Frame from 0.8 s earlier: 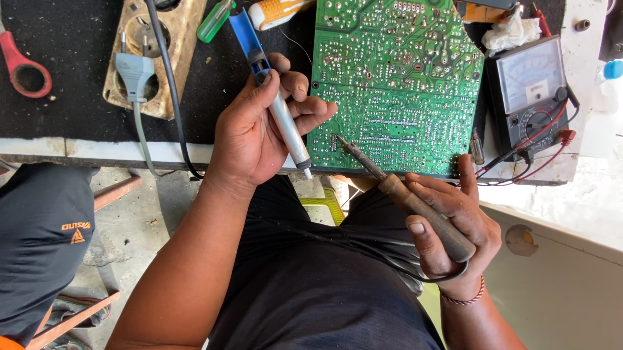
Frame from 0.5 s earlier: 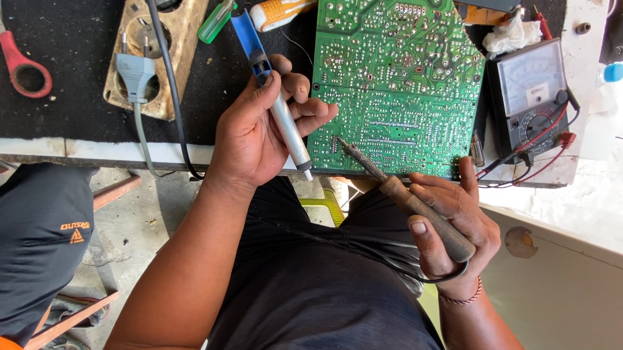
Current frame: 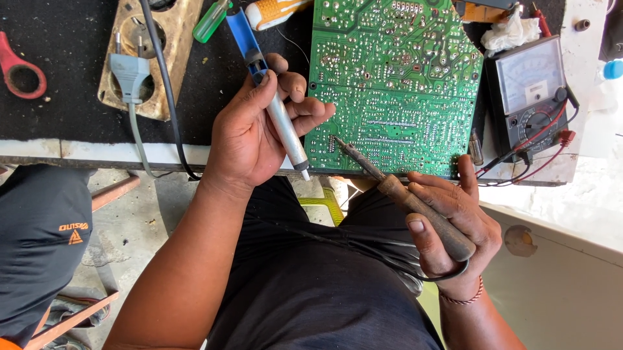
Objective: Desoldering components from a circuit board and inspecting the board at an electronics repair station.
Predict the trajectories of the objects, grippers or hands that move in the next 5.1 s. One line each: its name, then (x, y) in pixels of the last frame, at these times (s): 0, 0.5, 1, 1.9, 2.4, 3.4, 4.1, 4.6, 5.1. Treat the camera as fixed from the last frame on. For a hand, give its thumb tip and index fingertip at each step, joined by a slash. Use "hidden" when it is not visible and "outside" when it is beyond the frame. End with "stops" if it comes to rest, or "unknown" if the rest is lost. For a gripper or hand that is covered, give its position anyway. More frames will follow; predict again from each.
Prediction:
wooden-handled soldering iron: (404, 197) (406, 195) (407, 194) (406, 193) (406, 195) (405, 196) (404, 195) (420, 196) (410, 203)
right hand: (416, 216)/(413, 193) (418, 212)/(416, 188) (426, 212)/(419, 189) (422, 211)/(417, 188) (415, 211)/(416, 190) (412, 216)/(416, 194) (413, 213)/(414, 193) (441, 221)/(435, 197) (429, 220)/(424, 200)

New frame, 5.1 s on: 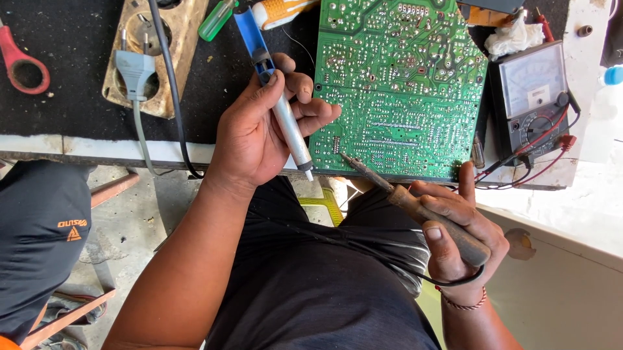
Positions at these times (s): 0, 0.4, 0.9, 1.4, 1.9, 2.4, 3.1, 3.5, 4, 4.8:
blue and silver desoldering pump: (275, 99) (276, 100) (276, 100) (271, 103) (279, 11) (310, 49) (244, 7) outside outside outside
wooden-handled soldering iron: (413, 206) (408, 207) (406, 206) (433, 204) (460, 197) (483, 207) (481, 211) (473, 207) stops
left hand: (278, 79)/(293, 68) (279, 79)/(294, 68) (279, 80)/(294, 68) (279, 82)/(292, 74) (281, 41)/(274, 20) (284, 64)/(301, 47) (244, 39)/(235, 20) (249, 8)/(248, 7) (259, 1)/(262, 4) outside
right hand: (431, 223)/(426, 203) (425, 226)/(421, 206) (421, 224)/(419, 205) (450, 243)/(454, 209) (464, 256)/(477, 211) (488, 263)/(492, 221) (485, 270)/(489, 222) (477, 265)/(483, 220) (477, 263)/(481, 219) (473, 266)/(479, 219)

